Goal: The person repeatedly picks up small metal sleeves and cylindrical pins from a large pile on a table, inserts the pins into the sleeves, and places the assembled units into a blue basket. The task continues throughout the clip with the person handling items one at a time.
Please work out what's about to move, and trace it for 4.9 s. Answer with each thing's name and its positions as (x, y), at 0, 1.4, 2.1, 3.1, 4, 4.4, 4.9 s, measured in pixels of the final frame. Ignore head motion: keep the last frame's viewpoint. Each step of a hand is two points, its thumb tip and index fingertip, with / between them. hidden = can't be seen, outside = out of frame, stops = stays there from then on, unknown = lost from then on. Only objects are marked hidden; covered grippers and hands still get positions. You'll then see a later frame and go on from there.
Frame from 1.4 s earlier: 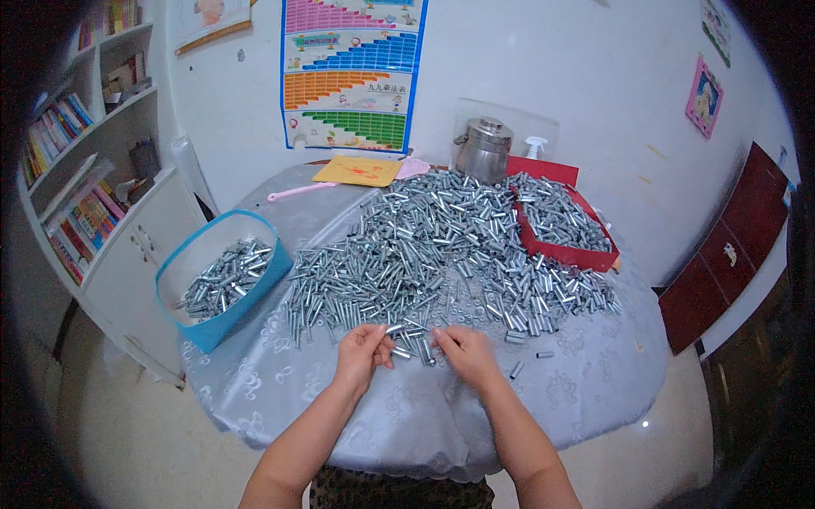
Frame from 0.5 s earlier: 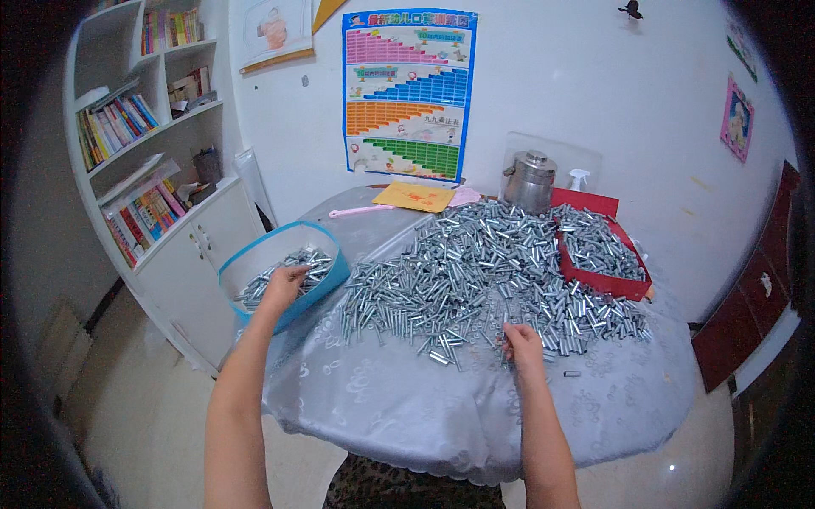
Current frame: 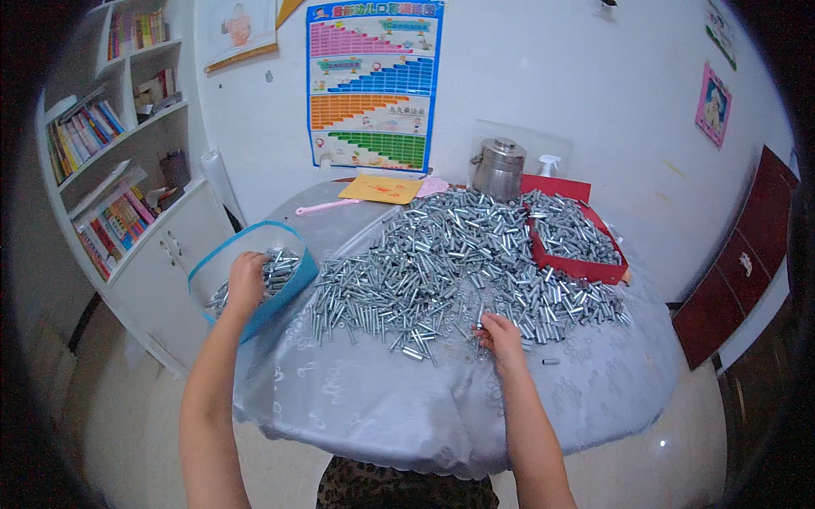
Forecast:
silver metal sleeve: (411, 354) (415, 357) (417, 347) (424, 330) stops
silver threaded pin: (480, 316) (464, 329) (427, 348) (432, 333) stops
left hand: (261, 273)/(268, 264) (410, 363)/(411, 352) (416, 355)/(417, 345) (419, 334)/(420, 325) (436, 351)/(431, 324) (423, 335)/(423, 318) (413, 328)/(414, 326)
right hand: (484, 317)/(480, 316) (470, 316)/(464, 309) (427, 356)/(428, 347) (452, 330)/(456, 310) (443, 342)/(440, 332) (455, 345)/(458, 338) (450, 337)/(451, 333)

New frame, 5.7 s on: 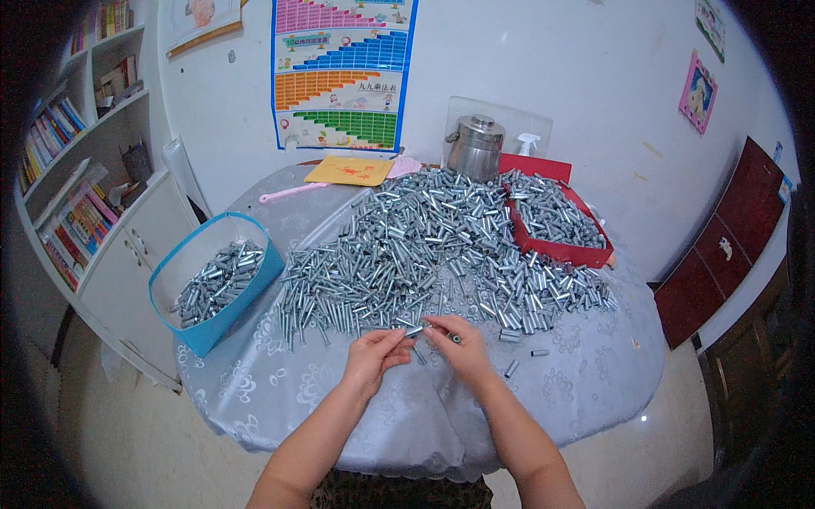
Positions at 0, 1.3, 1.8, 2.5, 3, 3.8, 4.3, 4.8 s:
silver metal sleeve: (414, 331) (413, 331) (410, 331) (416, 338) (409, 331) (366, 303) (215, 271) hidden
silver threaded pin: (419, 328) (419, 330) (416, 330) (423, 336) (415, 329) (368, 301) (216, 268) hidden
small silver nut: hidden hidden (429, 330) (435, 335) (426, 328) (374, 297) hidden hidden
left hand: (397, 331)/(401, 335) (397, 331)/(401, 337) (395, 329)/(398, 334) (402, 334)/(404, 338) (393, 329)/(395, 333) (355, 309)/(354, 308) (220, 274)/(216, 268) (421, 283)/(414, 277)
right hand: (430, 333)/(427, 322) (433, 330)/(428, 321) (430, 336)/(434, 326) (436, 327)/(434, 338) (441, 320)/(426, 335) (458, 336)/(468, 335) (463, 324)/(468, 324) (468, 318)/(473, 300)

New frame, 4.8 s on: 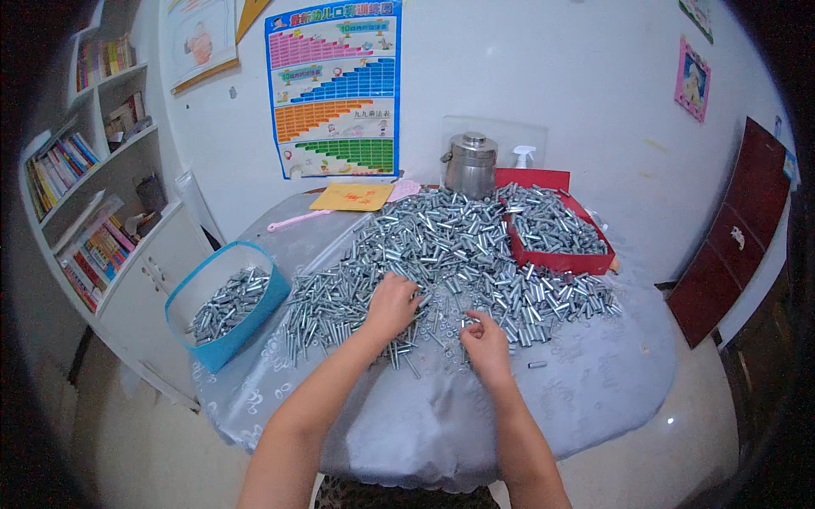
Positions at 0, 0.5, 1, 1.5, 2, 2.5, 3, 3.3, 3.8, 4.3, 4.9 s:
silver metal sleeve: hidden (429, 295) (421, 335) (422, 341) (399, 345) (401, 343) (404, 343) (408, 345) (416, 347) (405, 341) (407, 343)
silver threaded pin: hidden (471, 318) (451, 319) (437, 340) (404, 347) (406, 344) (410, 344) (414, 344) (419, 344) (411, 339) (413, 341)
left hand: (417, 301)/(410, 296) (431, 301)/(424, 296) (412, 337)/(412, 331) (421, 351)/(416, 337) (399, 347)/(394, 331) (405, 348)/(399, 328) (390, 339)/(393, 338) (394, 341)/(397, 344) (401, 346)/(403, 349) (392, 341)/(394, 344) (394, 343)/(397, 346)
right hand: (464, 333)/(469, 316) (463, 325)/(468, 312) (452, 325)/(462, 312) (444, 334)/(440, 332) (455, 339)/(453, 332) (452, 345)/(456, 339) (429, 347)/(425, 341) (428, 345)/(422, 336) (429, 345)/(424, 334) (435, 376)/(436, 367) (435, 363)/(436, 356)

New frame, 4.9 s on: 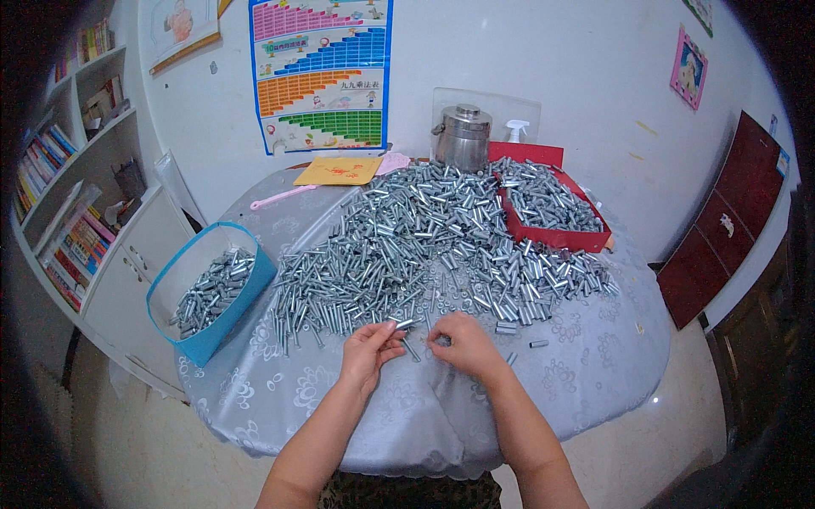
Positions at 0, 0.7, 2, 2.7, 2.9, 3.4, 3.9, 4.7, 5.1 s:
silver metal sleeve: (404, 324) (409, 327) (410, 327) (410, 328) (405, 325) (405, 325) (352, 305) hidden hidden
silver threaded pin: (410, 322) (416, 326) (416, 326) (416, 327) (412, 324) (412, 323) (356, 303) hidden hidden
small silver nut: (430, 341) (423, 326) (426, 323) (427, 324) (422, 321) (422, 322) hidden hidden hidden
left hand: (390, 325)/(394, 327) (395, 327)/(399, 331) (395, 326)/(397, 331) (396, 326)/(397, 332) (391, 324)/(393, 329) (390, 323)/(392, 328) (338, 303)/(338, 305) (367, 333)/(370, 327) (356, 327)/(357, 327)
right hand: (434, 344)/(434, 337) (429, 333)/(429, 321) (430, 333)/(429, 317) (436, 319)/(432, 329) (437, 319)/(430, 329) (439, 317)/(423, 325) (462, 298)/(446, 310) (508, 280)/(495, 281) (493, 296)/(495, 289)

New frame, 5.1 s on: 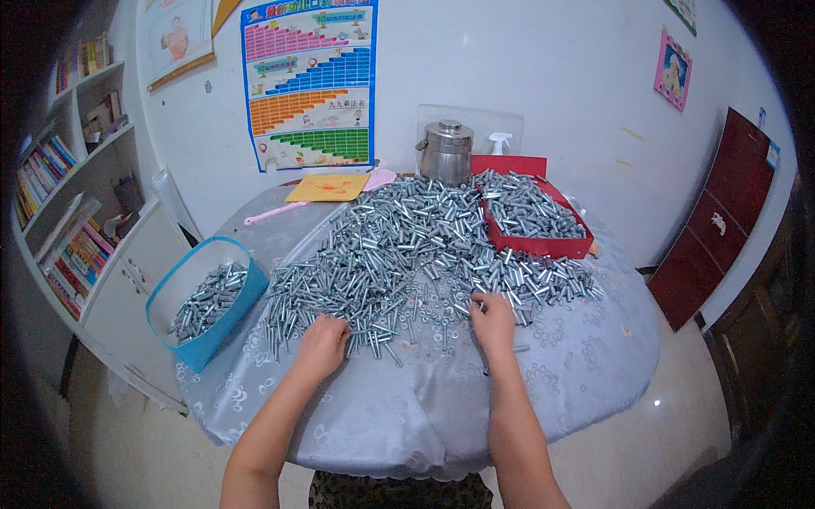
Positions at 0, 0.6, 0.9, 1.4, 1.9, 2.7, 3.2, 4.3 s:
silver metal sleeve: (481, 305) (455, 296) (423, 313) (399, 337) (399, 335) (391, 334) (400, 341) (399, 341)
silver threaded pin: hidden (371, 334) (400, 334) (393, 339) (399, 335) (396, 332) (404, 340) (404, 338)
left hand: (343, 335)/(343, 335) (369, 333)/(368, 326) (388, 344)/(390, 339) (383, 341)/(380, 324) (388, 343)/(394, 337) (381, 338)/(386, 337) (387, 344)/(394, 350) (385, 342)/(391, 350)
right hand: (475, 303)/(477, 297) (446, 307)/(450, 289) (426, 317)/(425, 302) (403, 341)/(403, 329) (409, 335)/(401, 328) (440, 338)/(445, 331) (417, 332)/(417, 329) (420, 332)/(419, 329)

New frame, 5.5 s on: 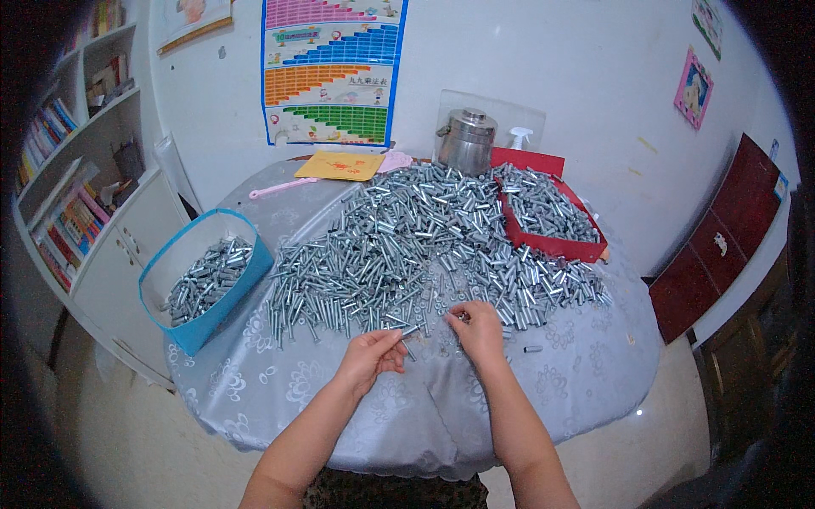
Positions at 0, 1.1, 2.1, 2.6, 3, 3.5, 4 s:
silver metal sleeve: (409, 331) (409, 332) (406, 326) (355, 298) (213, 265) hidden hidden
silver threaded pin: (415, 328) (416, 330) (412, 325) (359, 296) (216, 262) hidden hidden
small silver nut: (447, 316) (423, 328) (421, 322) (365, 294) hidden hidden hidden
left hand: (398, 332)/(402, 344) (397, 333)/(403, 342) (392, 327)/(397, 340) (347, 306)/(349, 298) (220, 278)/(216, 263) (356, 327)/(356, 319) (391, 330)/(381, 325)
right hand: (449, 320)/(455, 311) (427, 330)/(425, 325) (441, 313)/(423, 328) (492, 295)/(487, 294) (455, 323)/(458, 319) (487, 303)/(486, 300) (492, 313)/(499, 307)

